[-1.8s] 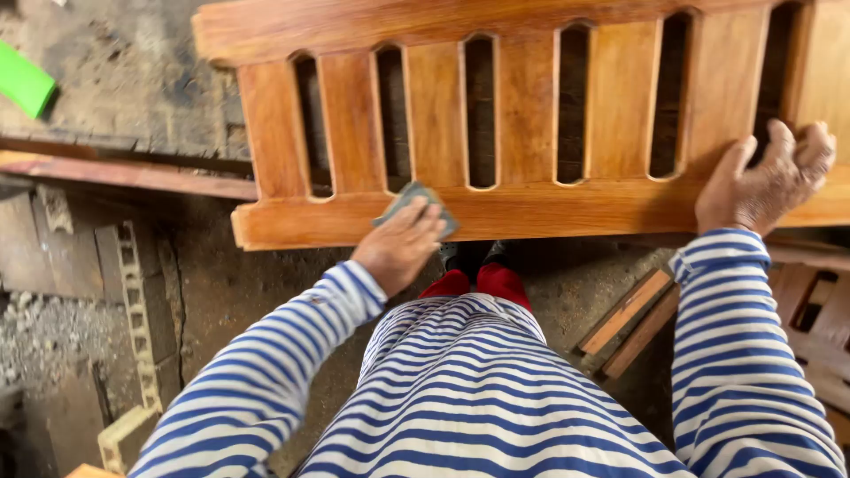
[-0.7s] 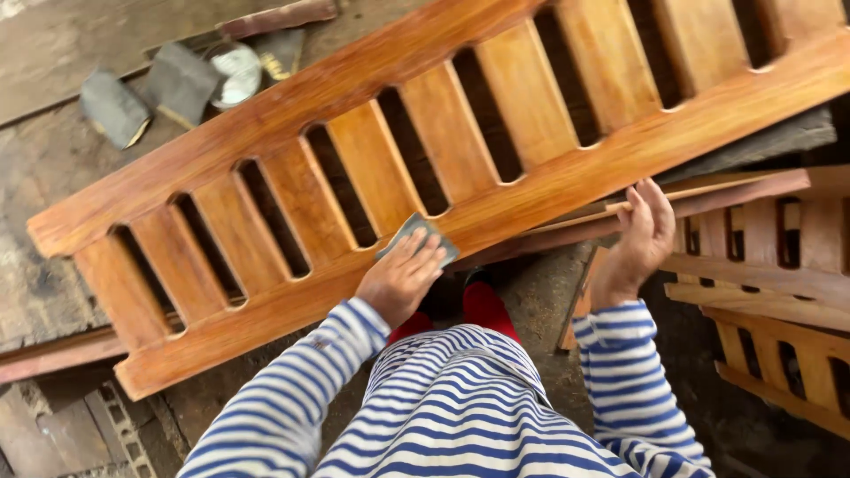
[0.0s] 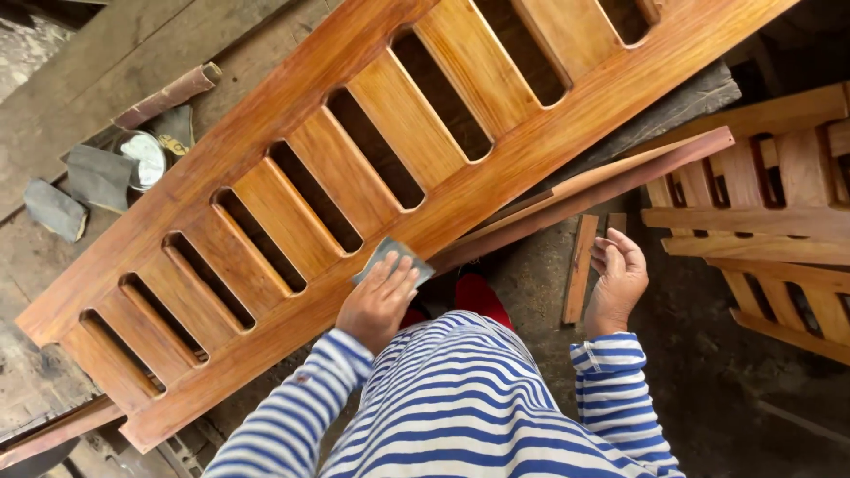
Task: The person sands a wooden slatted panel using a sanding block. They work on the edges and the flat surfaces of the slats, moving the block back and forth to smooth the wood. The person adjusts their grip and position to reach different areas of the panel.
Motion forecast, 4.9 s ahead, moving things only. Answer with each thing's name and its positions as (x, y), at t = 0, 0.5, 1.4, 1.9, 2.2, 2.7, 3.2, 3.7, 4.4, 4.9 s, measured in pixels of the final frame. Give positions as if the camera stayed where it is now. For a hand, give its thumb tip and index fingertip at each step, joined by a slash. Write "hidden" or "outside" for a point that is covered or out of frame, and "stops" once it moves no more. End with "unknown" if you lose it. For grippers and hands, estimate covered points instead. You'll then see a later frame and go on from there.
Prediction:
gray sandpaper sanding block: (393, 268) (476, 185) (427, 243) (498, 154) (313, 295) (457, 187) (384, 271) (397, 319) (382, 328) (362, 272)
left hand: (416, 295)/(421, 271) (498, 216)/(505, 192) (439, 269)/(451, 249) (518, 187)/(525, 163) (332, 318)/(342, 299) (474, 219)/(483, 197) (358, 259)/(370, 254) (379, 293)/(391, 302) (394, 310)/(401, 309) (356, 294)/(365, 279)
right hand: (609, 249)/(610, 232) (627, 263)/(626, 247) (626, 285)/(627, 272) (566, 322)/(567, 309) (509, 316)/(510, 303) (525, 354)/(527, 340) (468, 320)/(471, 297) (409, 324)/(426, 294) (394, 318)/(404, 302) (419, 297)/(423, 283)

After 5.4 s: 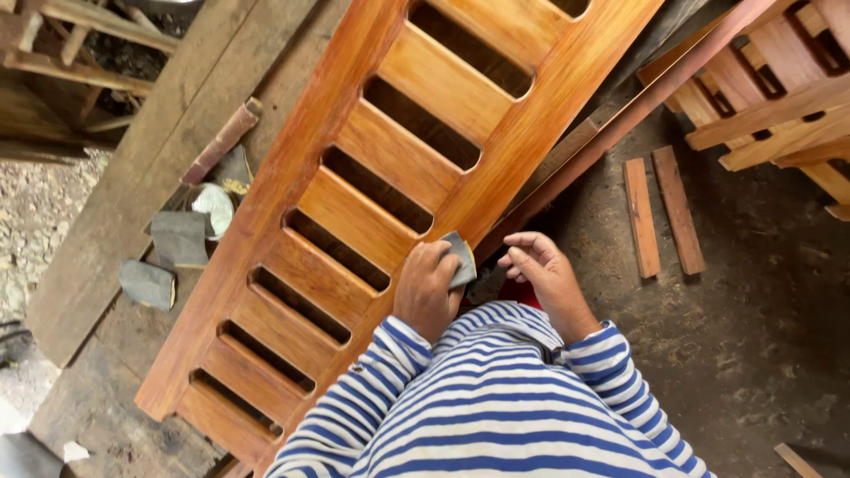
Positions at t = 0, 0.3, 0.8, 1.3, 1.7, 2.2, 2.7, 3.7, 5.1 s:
gray sandpaper sanding block: (454, 262) (453, 265) (454, 260) (449, 273) (449, 282) (438, 272) (461, 236) (478, 213) (515, 176)
left hand: (462, 275)/(456, 263) (468, 282)/(459, 271) (471, 278)/(463, 268) (465, 289)/(462, 276) (463, 292)/(456, 279) (458, 279)/(453, 269) (479, 244)/(454, 250) (491, 209)/(475, 227) (528, 170)/(514, 187)
right hand: (512, 249)/(507, 238) (508, 252)/(503, 242) (466, 261)/(462, 277) (464, 281)/(455, 266) (463, 282)/(450, 265) (485, 262)/(473, 249) (584, 280)/(577, 267) (593, 270)/(587, 261) (664, 242)/(655, 232)

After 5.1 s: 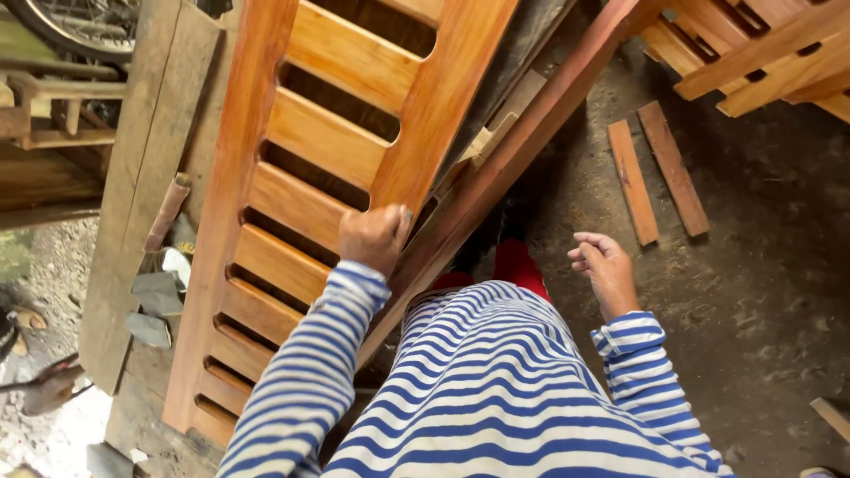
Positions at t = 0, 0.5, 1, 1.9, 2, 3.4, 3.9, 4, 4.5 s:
left hand: (407, 212)/(396, 229) (444, 101)/(430, 121) (442, 75)/(426, 101) (413, 187)/(402, 211) (435, 97)/(424, 128) (391, 229)/(380, 245) (447, 80)/(437, 110) (454, 43)/(444, 66) (370, 294)/(358, 308)
right hand: (583, 246)/(578, 235) (637, 270)/(632, 259) (605, 269)/(596, 260) (566, 281)/(559, 271) (585, 282)/(578, 272) (584, 292)/(583, 282) (590, 284)/(587, 275) (602, 288)/(598, 278) (540, 291)/(538, 281)

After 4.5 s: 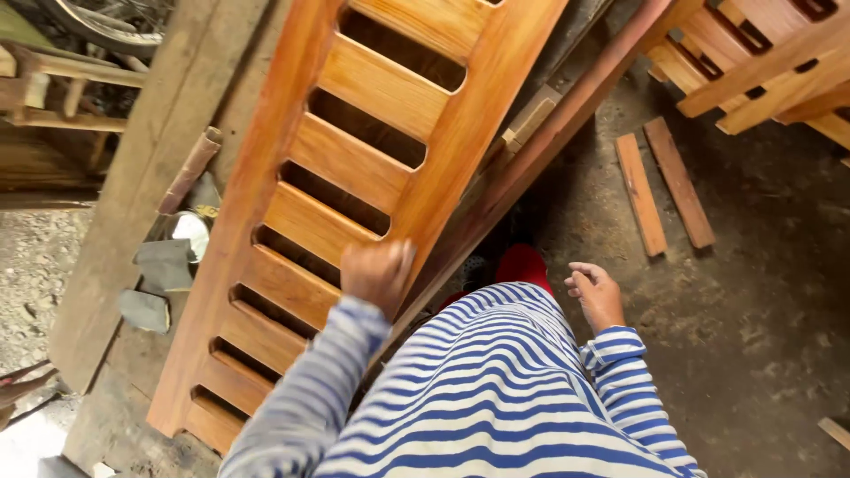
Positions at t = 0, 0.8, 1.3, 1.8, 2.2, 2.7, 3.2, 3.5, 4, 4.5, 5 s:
gray sandpaper sanding block: hidden hidden (357, 308) (400, 325) (414, 331) (421, 295) (487, 156) (444, 162) (514, 40) (494, 83) (436, 218)
left hand: (415, 249)/(401, 266) (474, 104)/(460, 113) (354, 289)/(349, 309) (370, 295)/(381, 316) (407, 312)/(407, 314) (403, 276)/(410, 283) (348, 290)/(352, 282) (328, 305)/(311, 295) (326, 304)/(309, 295) (325, 311)/(308, 297) (324, 312)/(306, 297)
right hand: (574, 271)/(570, 263) (632, 268)/(629, 257) (486, 276)/(479, 264) (413, 323)/(411, 302) (419, 334)/(422, 305) (429, 315)/(421, 281) (494, 163)/(484, 141) (444, 181)/(423, 160) (510, 62)/(493, 51) (503, 106)/(468, 97) (454, 236)/(417, 228)

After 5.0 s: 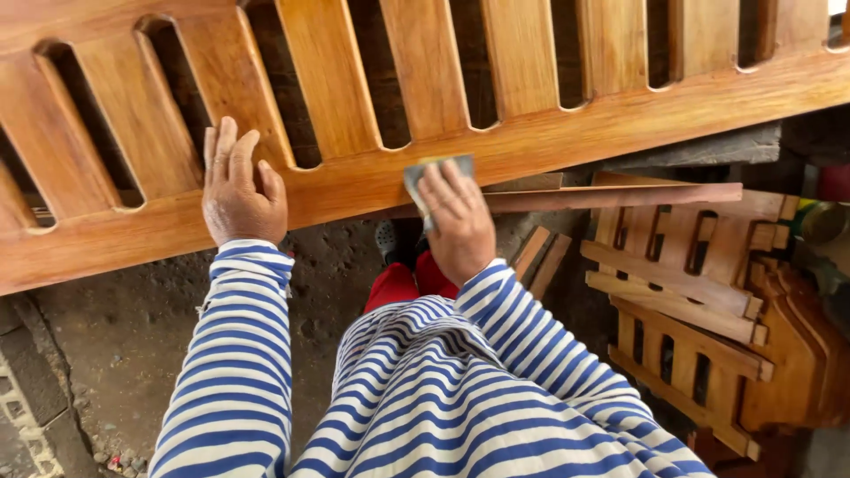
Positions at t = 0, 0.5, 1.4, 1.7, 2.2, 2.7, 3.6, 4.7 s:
gray sandpaper sanding block: (440, 187) (598, 141) (387, 195) (440, 175) (378, 182) (434, 164) (418, 161) (498, 169)
left hand: (259, 164)/(254, 132) (261, 164)/(251, 136) (258, 156)/(230, 130) (251, 158)/(228, 134) (99, 194)/(64, 176) (117, 190)/(83, 171) (383, 323)/(379, 324) (284, 210)/(212, 208)
right hand: (434, 213)/(419, 180) (595, 148)/(588, 128) (384, 204)/(355, 191) (437, 180)/(413, 167) (375, 197)/(348, 183) (431, 177)/(409, 161) (404, 179)/(402, 156) (480, 200)/(469, 168)

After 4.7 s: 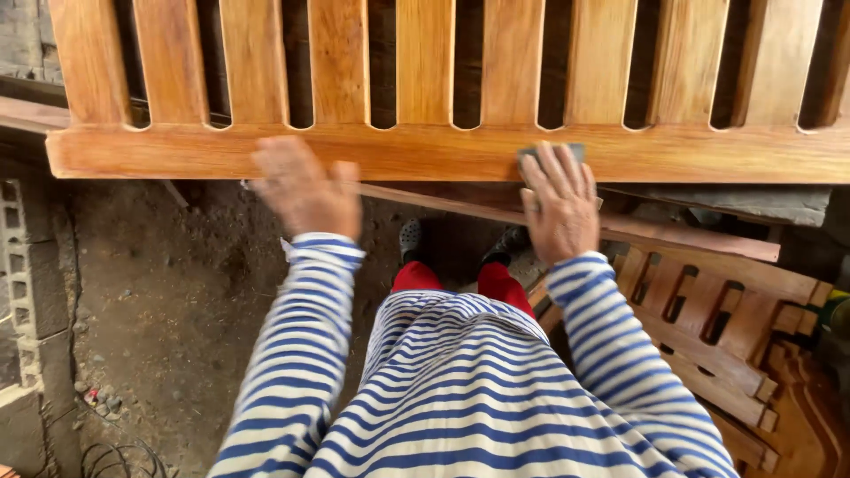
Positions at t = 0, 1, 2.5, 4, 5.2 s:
gray sandpaper sanding block: (551, 163) hidden outside (840, 158) (794, 163)
left hand: (342, 160)/(284, 136) (266, 165)/(205, 157) (521, 111)/(503, 69) (705, 235)/(705, 231) (598, 117)/(600, 69)

